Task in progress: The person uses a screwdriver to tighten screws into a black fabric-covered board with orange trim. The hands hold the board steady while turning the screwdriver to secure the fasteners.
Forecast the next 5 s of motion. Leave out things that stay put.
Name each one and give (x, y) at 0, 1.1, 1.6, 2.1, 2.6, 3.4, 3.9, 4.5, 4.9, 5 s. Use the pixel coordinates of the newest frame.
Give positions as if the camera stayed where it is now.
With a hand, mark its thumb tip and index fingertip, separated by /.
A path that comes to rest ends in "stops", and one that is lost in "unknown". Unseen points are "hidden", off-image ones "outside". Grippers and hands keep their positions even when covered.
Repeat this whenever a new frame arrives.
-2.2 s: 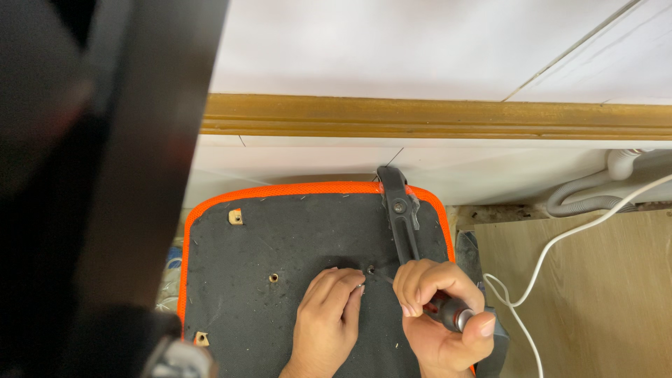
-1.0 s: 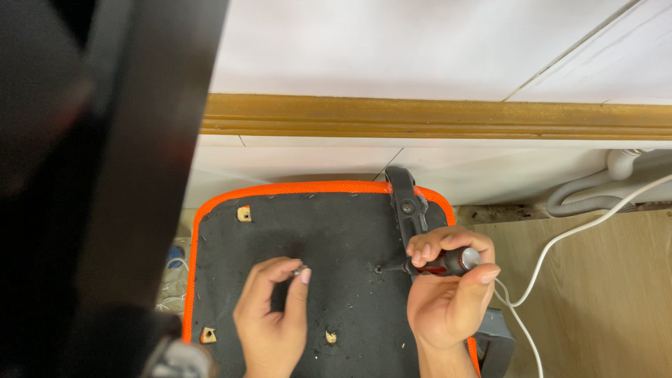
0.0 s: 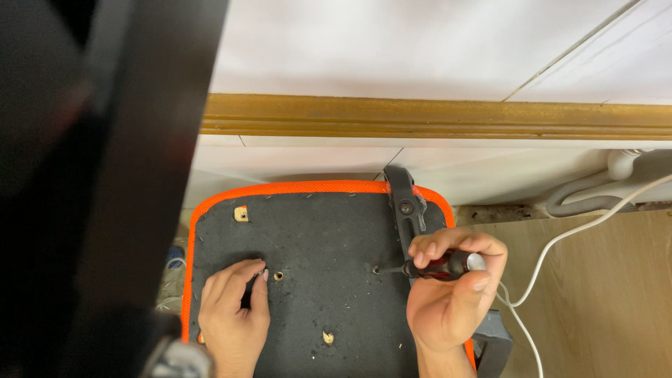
right hand: (488, 283)/(461, 250) (501, 283)/(450, 253) (502, 290)/(448, 255) (490, 286)/(461, 247) (499, 288)/(453, 251) (491, 289)/(457, 249) (497, 289)/(445, 255) (496, 286)/(458, 250) (488, 278)/(453, 246) (481, 284)/(454, 245)

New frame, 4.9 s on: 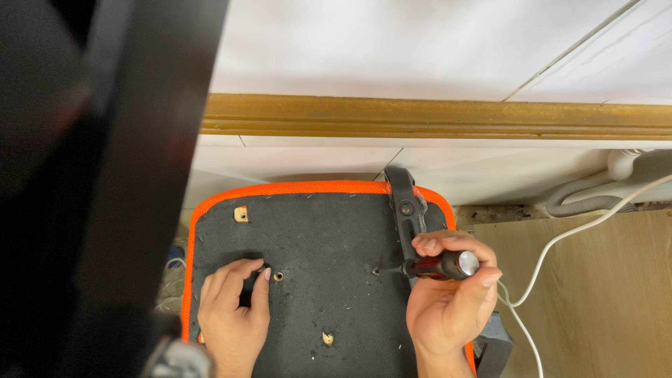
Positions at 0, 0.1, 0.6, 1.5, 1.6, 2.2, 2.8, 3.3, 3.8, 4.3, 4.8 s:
black and red screwdriver: (439, 266) (438, 265) (434, 266) (368, 287) (355, 292) (338, 308) (330, 299) (335, 283) (341, 275) (345, 273) (335, 290)
small metal screw: (266, 267) (263, 266) (276, 273) (281, 278) stops
left hand: (266, 272)/(258, 264) (262, 273)/(256, 263) (272, 276)/(266, 268) (278, 285)/(277, 278) (278, 284)/(275, 276) stops
right hand: (489, 279)/(454, 246) (482, 285)/(455, 245) (470, 284)/(449, 242) (387, 310)/(390, 267) (348, 321)/(366, 273) (335, 341)/(345, 290) (321, 312)/(336, 268) (331, 299)/(347, 250) (337, 282)/(354, 243) (334, 282)/(359, 249) (317, 303)/(343, 270)

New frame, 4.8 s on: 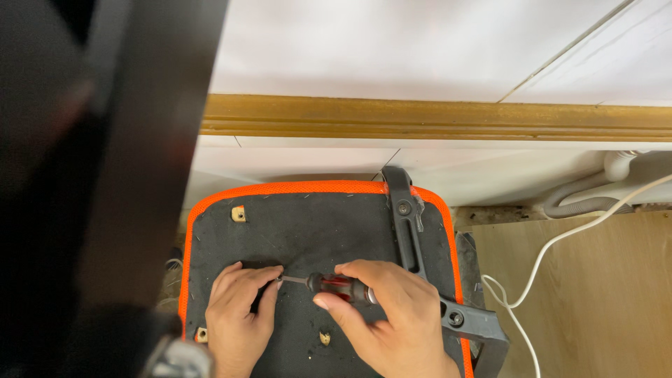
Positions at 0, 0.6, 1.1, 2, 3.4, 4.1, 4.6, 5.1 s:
black and red screwdriver: (336, 287) (339, 283) (341, 275) (348, 277) (352, 275) (352, 272) (336, 285) (346, 282)
right hand: (318, 300)/(343, 267) (328, 297)/(352, 257) (339, 285)/(354, 248) (346, 283)/(358, 255) (354, 284)/(364, 253) (363, 290)/(366, 255) (335, 298)/(346, 273) (342, 290)/(353, 257)

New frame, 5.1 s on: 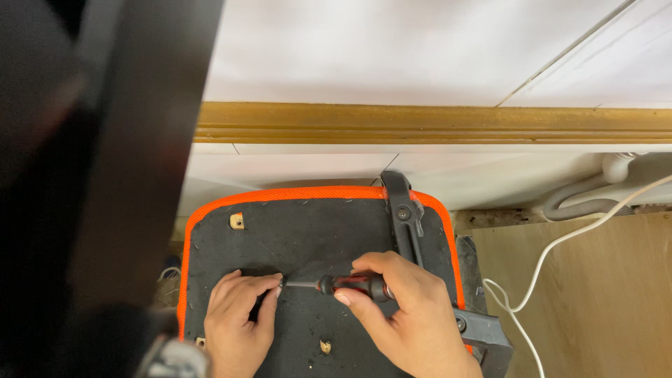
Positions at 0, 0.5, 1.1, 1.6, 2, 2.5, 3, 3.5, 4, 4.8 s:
right hand: (343, 294)/(354, 260) (352, 296)/(357, 259) (355, 291)/(358, 254) (347, 289)/(357, 248) (348, 286)/(359, 246) (348, 292)/(355, 253) (346, 297)/(357, 265) (352, 291)/(359, 258) (353, 291)/(357, 256) (352, 288)/(363, 250)

